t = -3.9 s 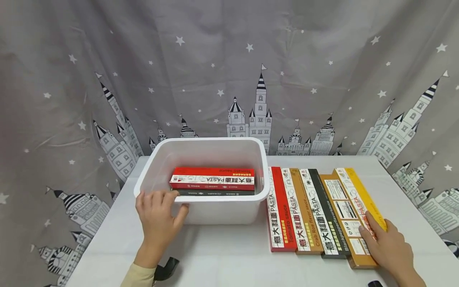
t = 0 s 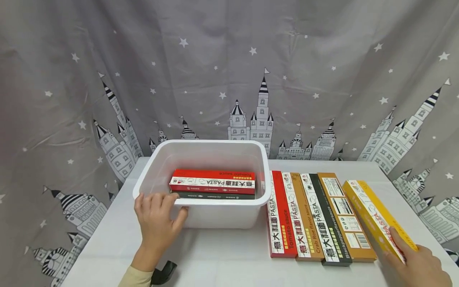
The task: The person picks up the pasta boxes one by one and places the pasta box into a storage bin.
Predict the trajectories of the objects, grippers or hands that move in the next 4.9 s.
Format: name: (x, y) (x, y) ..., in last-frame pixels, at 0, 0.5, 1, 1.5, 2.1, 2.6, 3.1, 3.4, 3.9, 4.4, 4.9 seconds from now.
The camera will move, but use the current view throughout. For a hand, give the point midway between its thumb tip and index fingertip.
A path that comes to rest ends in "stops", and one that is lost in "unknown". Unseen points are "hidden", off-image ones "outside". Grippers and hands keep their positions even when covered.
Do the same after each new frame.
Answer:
yellow pasta box: (367, 205) (357, 179) (317, 149) (273, 138) (227, 145) (212, 153) (207, 160) (206, 160) (206, 163) (207, 166) (208, 167)

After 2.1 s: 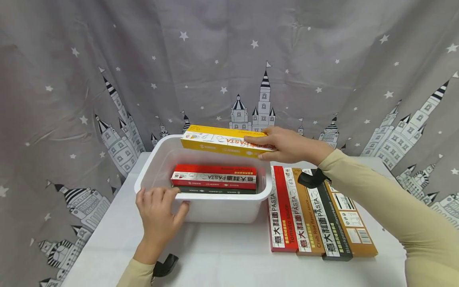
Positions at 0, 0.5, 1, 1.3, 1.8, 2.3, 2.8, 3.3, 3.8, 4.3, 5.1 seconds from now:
yellow pasta box: (227, 140) (212, 148) (208, 155) (207, 156) (207, 158) (207, 162) (208, 162) (209, 164) (212, 169) stops
right hand: (244, 149) (226, 156) (216, 160) (213, 159) (209, 162) (210, 165) (213, 165) (217, 165) (217, 160) (216, 156) (268, 146)

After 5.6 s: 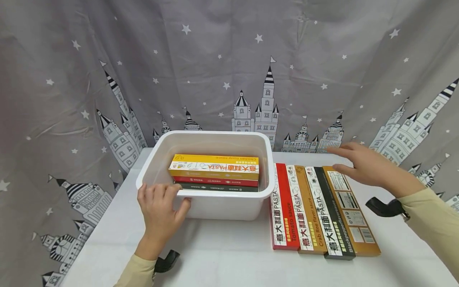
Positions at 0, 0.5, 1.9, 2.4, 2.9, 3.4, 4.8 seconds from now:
black pasta box: (328, 210) (328, 210) (328, 210) (328, 210) (327, 210) (326, 205) (321, 191)
right hand: (320, 160) (349, 189) (337, 217) (337, 219) (336, 231) (333, 232) (338, 223)

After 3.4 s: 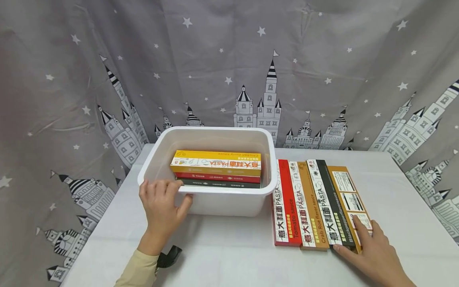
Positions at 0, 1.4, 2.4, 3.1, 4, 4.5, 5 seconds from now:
brown pasta box with white label panels: (354, 206) (351, 201) (353, 205) (356, 209) (361, 193) (345, 169) (314, 146)
black pasta box: (329, 203) (322, 191) stops
right hand: (336, 229) (340, 220) (340, 219) (347, 224) (357, 207) (346, 187) (321, 163)

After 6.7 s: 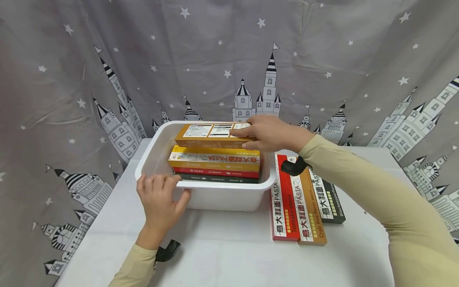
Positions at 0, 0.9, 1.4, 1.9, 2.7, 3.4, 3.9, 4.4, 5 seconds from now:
brown pasta box with white label panels: (220, 135) (206, 142) (208, 142) (210, 144) (212, 147) stops
right hand: (228, 141) (208, 146) (213, 146) (217, 147) (214, 149) (244, 132) (301, 134) (324, 154) (325, 177)

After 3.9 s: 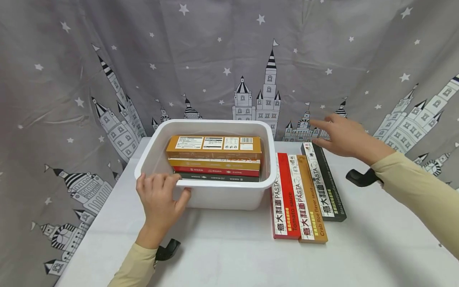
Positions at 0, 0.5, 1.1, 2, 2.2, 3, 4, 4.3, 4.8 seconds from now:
black pasta box: (323, 181) (323, 181) (323, 181) (322, 178) (322, 179) (322, 180) (336, 185) stops
right hand: (302, 132) (324, 152) (325, 175) (309, 188) (309, 189) (314, 191) (334, 201) stops

